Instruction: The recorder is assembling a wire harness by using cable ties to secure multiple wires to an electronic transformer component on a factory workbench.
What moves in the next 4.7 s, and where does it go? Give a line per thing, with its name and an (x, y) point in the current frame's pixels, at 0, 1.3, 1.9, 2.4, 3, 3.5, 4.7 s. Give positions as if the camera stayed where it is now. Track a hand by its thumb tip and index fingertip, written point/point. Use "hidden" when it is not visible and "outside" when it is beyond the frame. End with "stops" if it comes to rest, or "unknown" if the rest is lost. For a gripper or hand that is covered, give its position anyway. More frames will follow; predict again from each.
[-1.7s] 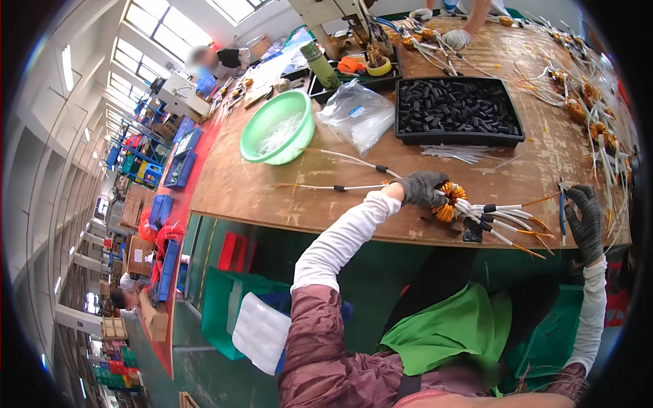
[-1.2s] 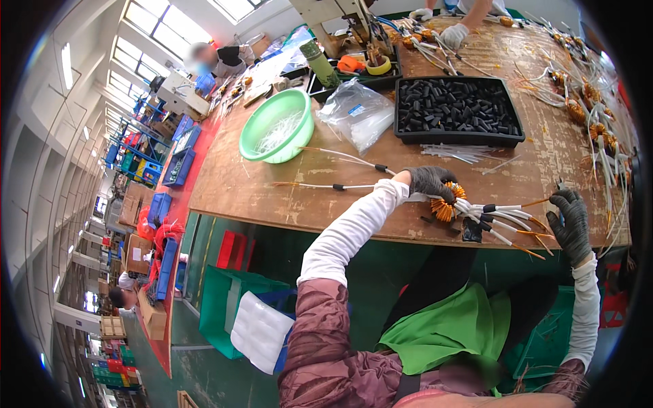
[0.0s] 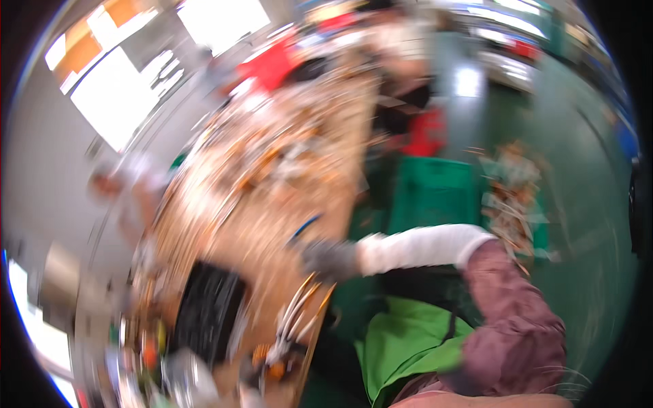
left hand: (273, 357)/(276, 350) (285, 358)/(271, 352) (295, 362)/(278, 354) (298, 363)/(281, 355) (297, 338)/(280, 327) (296, 317)/(294, 314) (295, 321)/(298, 325)
right hand: (326, 280)/(323, 271) (304, 255)/(297, 254) (314, 260)/(310, 258) (327, 259)/(324, 256) (321, 261)/(320, 257) (302, 304)/(299, 294) (372, 239)/(378, 234)

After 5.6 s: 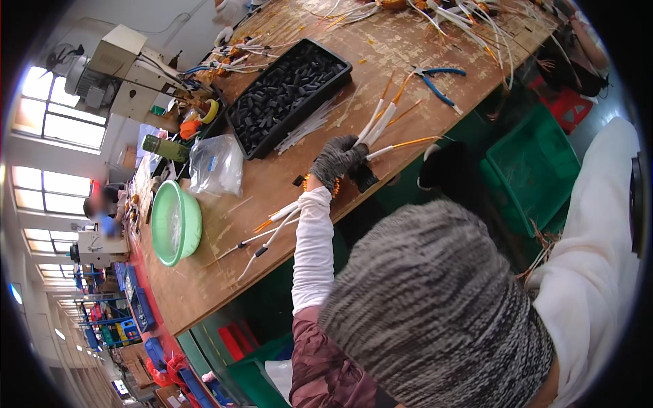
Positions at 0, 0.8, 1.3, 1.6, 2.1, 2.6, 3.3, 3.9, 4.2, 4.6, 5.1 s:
copper toroidal coil with white-sleeved wires: (319, 184) (326, 154) (326, 182) (324, 181) (323, 186) (320, 185) (329, 187) (360, 182) (357, 182) (357, 170) (347, 176)
left hand: (368, 148)/(368, 152) (371, 148)/(370, 150) (374, 152)/(374, 159) (363, 145)/(367, 152) (354, 145)/(359, 152) (359, 149)/(362, 154) (387, 152)/(381, 149) (405, 149)/(401, 146) (401, 150)/(396, 146) (404, 147)/(400, 144) (399, 144)/(394, 143)
right hand: (508, 223)/(506, 219) (465, 243)/(464, 239) (458, 268)/(457, 262) (443, 190)/(442, 184) (395, 91)/(388, 106) (414, 61)/(404, 52) (362, 14)/(372, 5) (295, 92)/(292, 81) (295, 99)/(288, 87) (302, 84)/(299, 77) (288, 57)/(292, 55)

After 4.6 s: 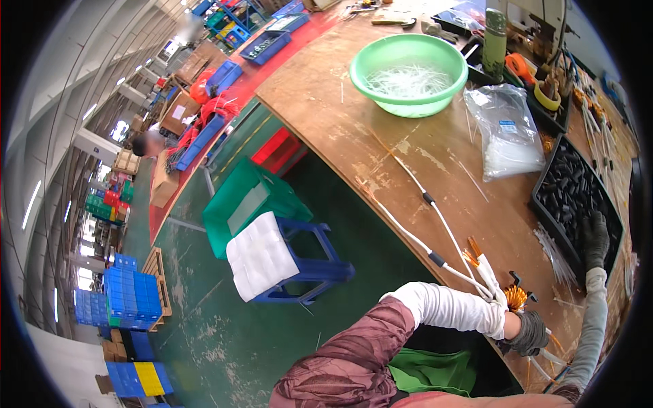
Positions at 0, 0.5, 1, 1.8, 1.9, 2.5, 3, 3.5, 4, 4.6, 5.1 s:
copper toroidal coil with white-sleeved wires: (514, 299) (512, 296) (510, 284) (520, 293) (524, 300) (521, 308) (519, 294) (514, 289) stops
left hand: (529, 352)/(531, 346) (533, 351)/(534, 344) (535, 338)/(537, 329) (548, 344)/(543, 338) (550, 339)/(544, 334) (547, 340)/(543, 333) (549, 338)/(544, 332) (548, 348)/(546, 340) (553, 349)/(548, 343) stops
right hand: (591, 219)/(596, 212) (615, 204)/(615, 205) unknown

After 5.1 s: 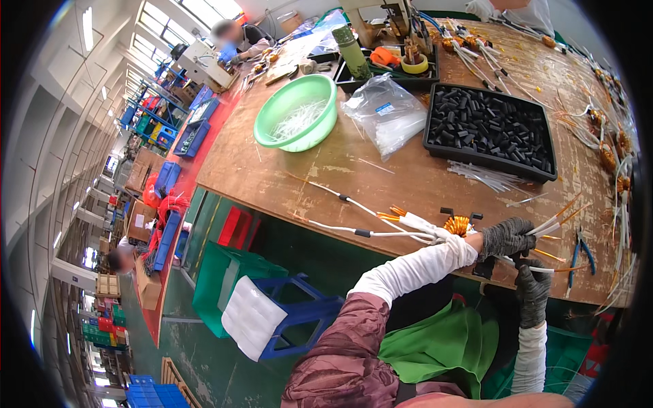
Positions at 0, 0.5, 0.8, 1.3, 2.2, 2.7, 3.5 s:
left hand: (536, 243)/(532, 244) (532, 238)/(534, 238) (533, 237)/(536, 235) (519, 231)/(525, 222) (521, 227)/(522, 227) (520, 229)/(522, 228) (526, 238)/(529, 237)
right hand: (524, 267)/(523, 265) (523, 260)/(516, 266) (520, 286)/(516, 284) (543, 240)/(543, 231) (599, 188)/(596, 181) (587, 190)/(582, 186) (562, 225)/(557, 221)

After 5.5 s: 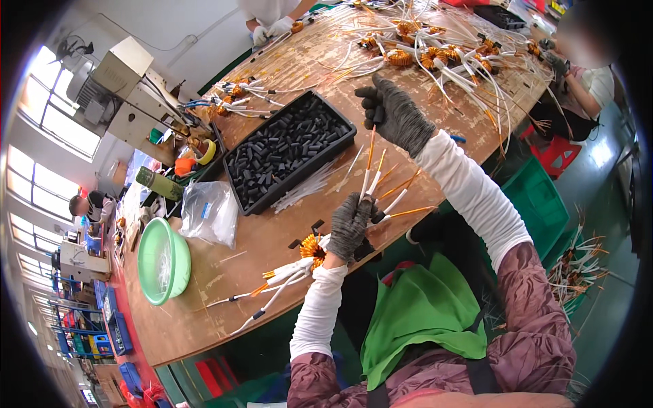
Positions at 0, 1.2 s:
short black sleeve tube: (379, 115) (363, 143)
right hand: (377, 76)/(362, 96) (371, 124)/(364, 121)

